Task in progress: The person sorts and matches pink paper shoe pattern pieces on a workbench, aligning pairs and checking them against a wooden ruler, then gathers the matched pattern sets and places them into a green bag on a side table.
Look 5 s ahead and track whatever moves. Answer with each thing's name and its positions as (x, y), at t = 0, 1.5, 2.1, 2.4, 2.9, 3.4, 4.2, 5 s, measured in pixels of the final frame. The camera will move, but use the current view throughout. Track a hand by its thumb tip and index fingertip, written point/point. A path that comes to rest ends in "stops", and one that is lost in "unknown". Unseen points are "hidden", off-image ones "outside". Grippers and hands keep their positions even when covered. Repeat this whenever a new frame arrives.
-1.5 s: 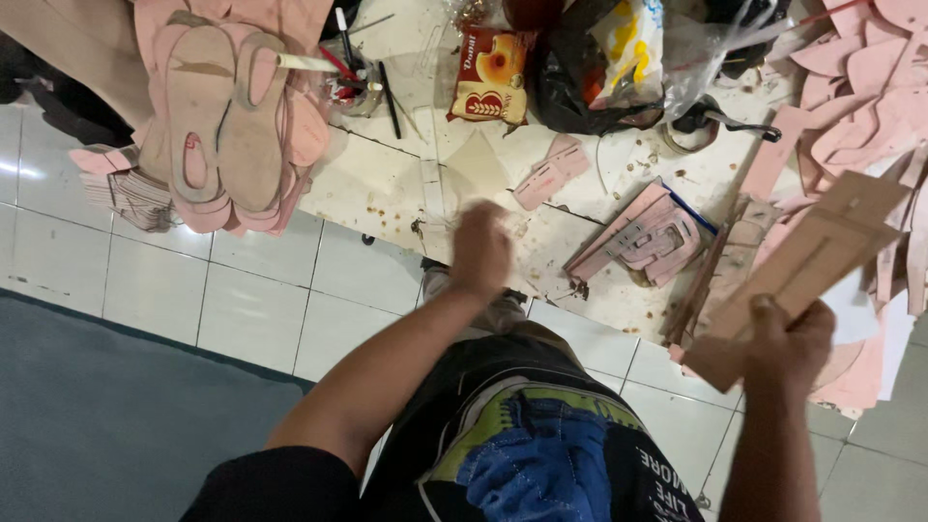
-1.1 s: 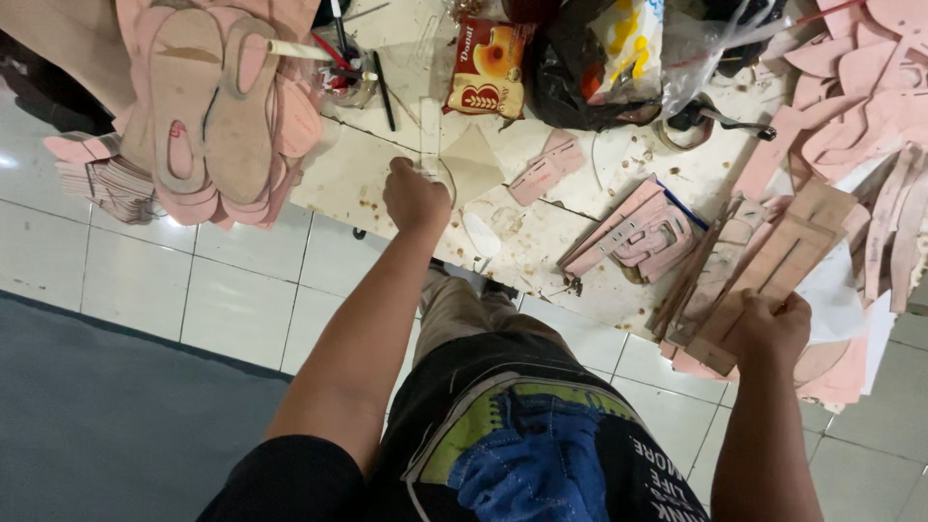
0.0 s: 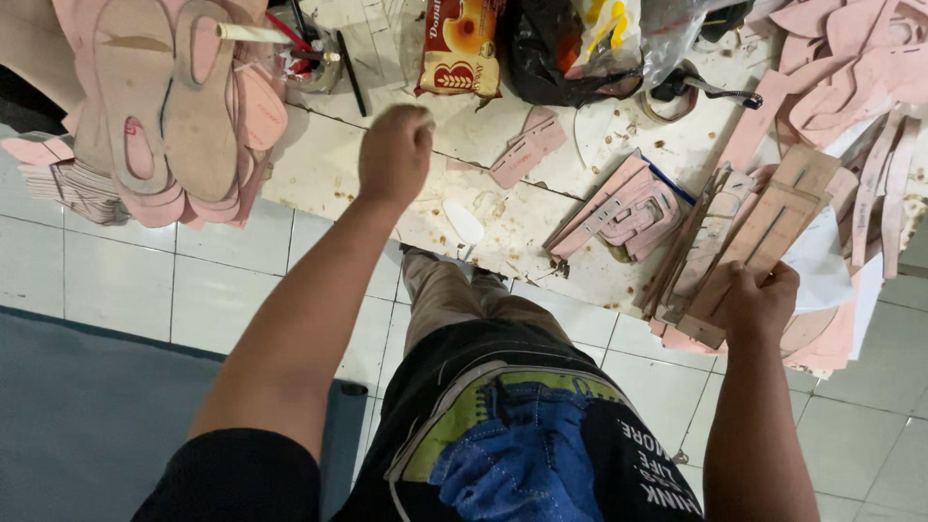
slotted brown cardboard strip patterns: (760, 244) (629, 242) stops
stack of tan and pink insole patterns: (167, 101) (144, 96) (137, 104) (99, 82) (67, 96) (111, 124) (98, 121) (32, 96)
cream paper piece: (452, 130) (396, 93) stops
left hand: (427, 123)/(427, 113) (177, 155)/(88, 122) (123, 150)/(125, 149) (84, 152)/(91, 152) (71, 151)/(90, 148) (95, 158)/(114, 158) (71, 154)/(99, 159) (58, 185)/(68, 169)
right hand: (736, 255)/(768, 253) (351, 191)/(359, 173) (234, 165)/(255, 153) (223, 160)/(232, 158) (179, 194)/(195, 178) (222, 136)/(250, 116) (231, 189)/(242, 111) (176, 163)/(195, 129)

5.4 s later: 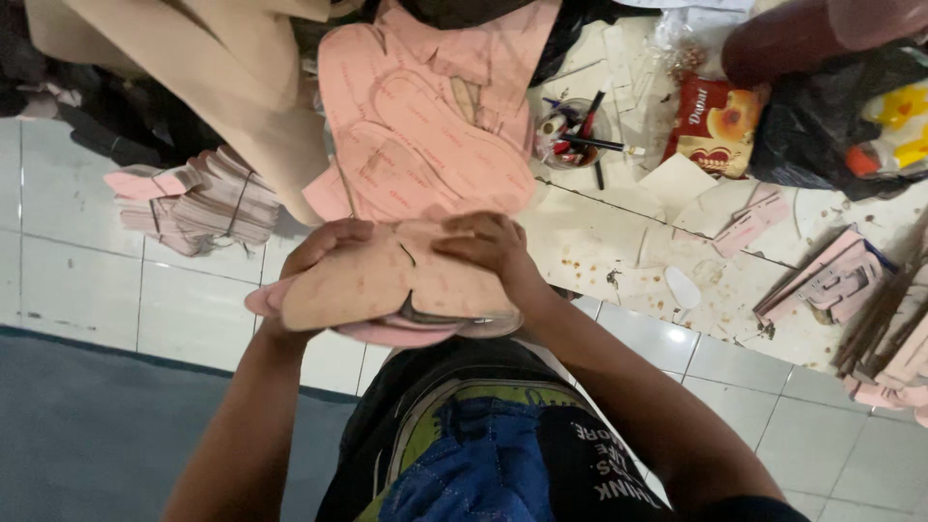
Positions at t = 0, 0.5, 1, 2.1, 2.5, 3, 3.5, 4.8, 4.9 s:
stack of tan and pink insole patterns: (392, 283) (699, 267) (608, 270) stops
stack of pink printed insole patterns: (428, 152) (424, 157) (429, 159) (389, 178) (392, 203) (438, 235) (460, 266) (765, 266) (735, 275)
left hand: (369, 288)/(359, 226) (393, 197)/(317, 163) (373, 166)/(336, 139) (362, 235)/(356, 237) (341, 258)/(354, 251) (418, 289)/(412, 258) (425, 314)/(426, 291) (556, 257)/(540, 223) (513, 226)/(496, 201)
right hand: (455, 282)/(441, 249) (710, 305)/(722, 302) (595, 261)/(596, 231) (476, 190)/(492, 148) (486, 213)/(484, 186) (543, 257)/(549, 229) (561, 280)/(541, 261) (762, 322)/(774, 293) (755, 313)/(754, 291)

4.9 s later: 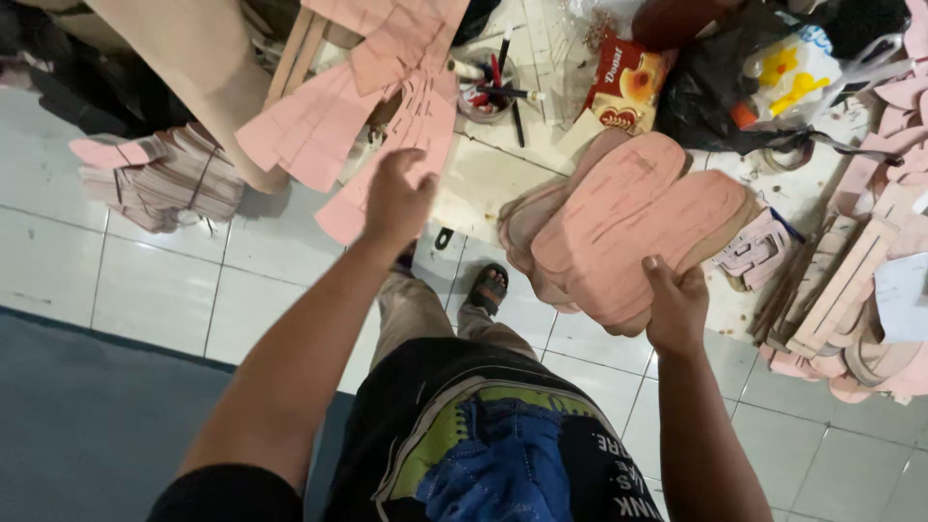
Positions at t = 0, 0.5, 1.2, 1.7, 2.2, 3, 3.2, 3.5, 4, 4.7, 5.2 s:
pink U-shaped shoe upper pattern: (413, 130) (413, 130) (398, 120) (393, 130) (421, 202) (564, 204) (598, 216) (597, 214) hidden hidden hidden
pink U-shaped shoe upper pattern: hidden hidden hidden hidden hidden (453, 212) (457, 217) (440, 226) (603, 223) (620, 219) hidden
pink U-shaped shoe upper pattern: hidden hidden hidden hidden hidden hidden hidden hidden (417, 248) (498, 263) (603, 221)
pink U-shaped shoe upper pattern: hidden hidden hidden hidden hidden hidden hidden hidden hidden (465, 195) (423, 234)
bunch of angular pink pattern sheets: (399, 36) (397, 23) (382, 25) stops
left hand: (433, 174)/(419, 152) (394, 73)/(385, 39) (357, 67)/(331, 22) (346, 127)/(339, 102) (353, 195)/(368, 209) (405, 244)/(431, 255) (396, 252)/(417, 240) (376, 266)/(394, 248) (356, 267)/(376, 266) (410, 251)/(436, 266) (353, 248)/(381, 259)
right hand: (654, 261)/(658, 244) (481, 259)/(490, 249) (411, 217)/(423, 221) (400, 210)/(411, 213) (465, 295)/(463, 280) (588, 310)/(589, 304) (612, 305)/(625, 302) (484, 316)/(493, 306) (599, 320)/(603, 317) (547, 315)/(553, 311) (614, 278)/(622, 265)

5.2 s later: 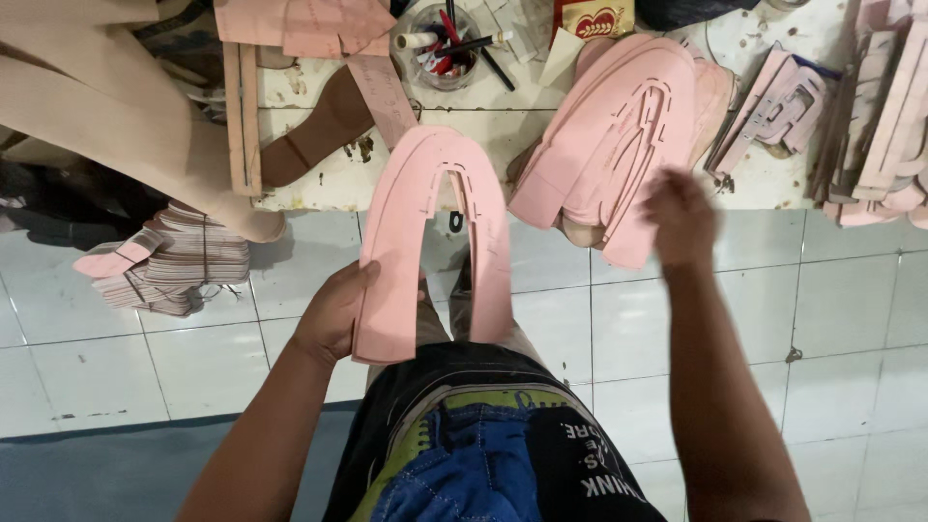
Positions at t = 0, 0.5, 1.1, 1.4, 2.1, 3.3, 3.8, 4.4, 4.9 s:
pink U-shaped shoe upper pattern: (438, 225) (618, 137) hidden hidden hidden hidden hidden hidden hidden
pink U-shaped shoe upper pattern: hidden (440, 208) (609, 146) (601, 137) stops
pink rectangular pattern strip: (384, 101) (384, 101) (384, 101) (384, 101) (399, 107) (443, 191) (386, 172) (356, 160) (358, 143)
bunch of angular pink pattern sheets: (307, 25) (307, 25) (307, 25) (307, 25) (307, 25) outside outside outside outside
left hand: (375, 266)/(406, 266) (402, 256)/(419, 255) (413, 205)/(400, 178) (312, 184)/(289, 143) (220, 142)/(226, 142) outside (288, 23)/(344, 14) outside outside
right hand: (649, 193)/(651, 176) (667, 179)/(666, 176) (664, 185)/(680, 162) (587, 177)/(595, 157) (415, 144)/(430, 139) (473, 241)/(476, 237) (417, 220)/(419, 205) (391, 203)/(396, 195) (384, 187)/(388, 184)

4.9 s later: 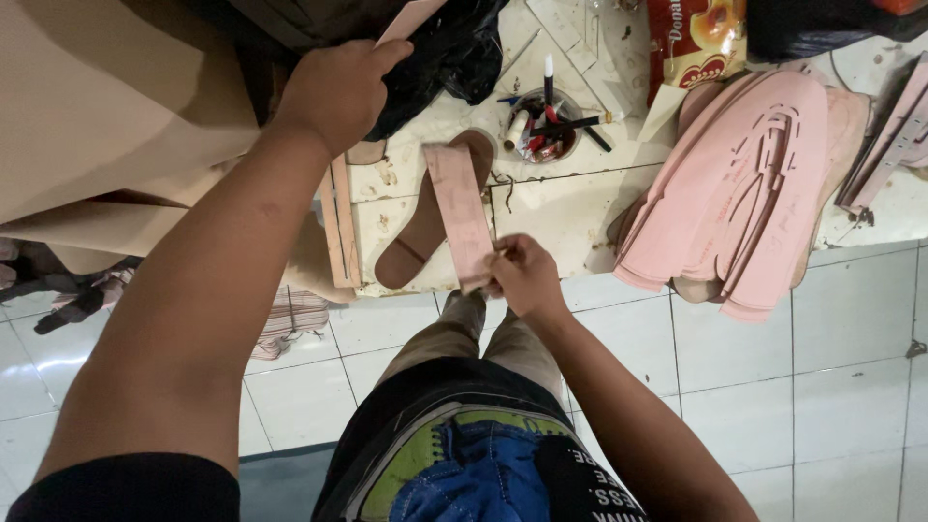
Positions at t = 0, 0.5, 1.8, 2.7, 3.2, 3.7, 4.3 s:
pink rectangular pattern strip: (460, 215) (411, 148) (448, 255) (433, 207) (403, 199) (388, 329) (434, 304)
brown shoe sole: (426, 218) (426, 218) (426, 218) (426, 218) (428, 194) (396, 277) (492, 198)
bunch of angular pink pattern sheets: (409, 20) (422, 46) (413, 54) (407, 78) stops
left hand: (373, 81)/(402, 46) (373, 113)/(436, 68) (382, 137)/(439, 86) (400, 168)/(418, 138) (422, 221)/(412, 208) (388, 294)/(393, 275) (430, 311)/(446, 295)
right hand: (492, 258)/(493, 251) (437, 171)/(432, 154) (398, 181)/(383, 140) (453, 239)/(476, 190) (436, 227)/(431, 204) (424, 311)/(424, 278) (557, 218)/(573, 187)

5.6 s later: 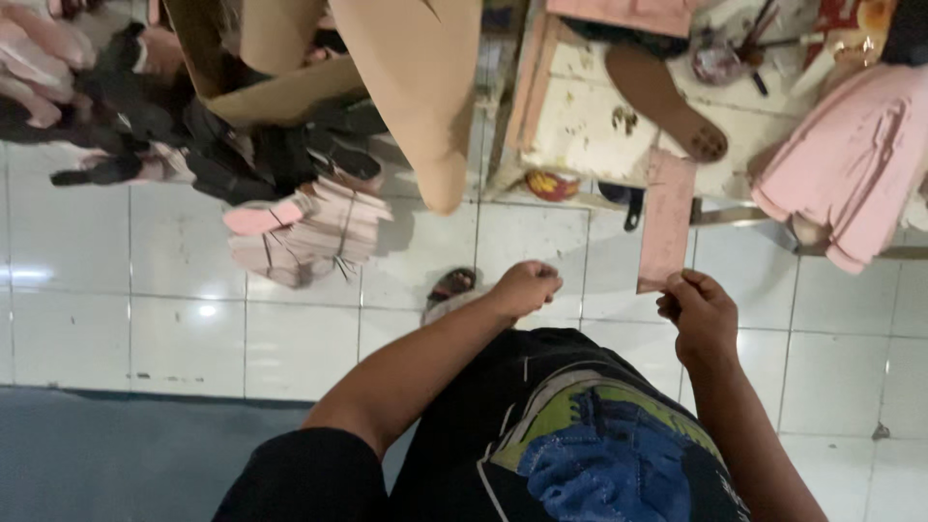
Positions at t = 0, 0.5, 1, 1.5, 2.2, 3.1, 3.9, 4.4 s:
pink U-shaped shoe upper pattern: (848, 160) (848, 160) (848, 160) (858, 155) (848, 154) outside outside outside
pink rectangular pattern strip: (666, 220) (695, 204) (896, 215) (927, 199) (892, 188) (922, 162) outside outside
left hand: (562, 279)/(561, 278) (537, 241)/(540, 239) (685, 228)/(678, 224) (797, 184)/(775, 129) (767, 161)/(736, 139) (805, 198)/(819, 144) (895, 209)/(885, 158) outside
right hand: (674, 278)/(673, 273) (700, 265)/(694, 256) (864, 265)/(855, 256) (889, 254)/(873, 247) (840, 225)/(821, 236) (846, 218)/(883, 209) outside outside

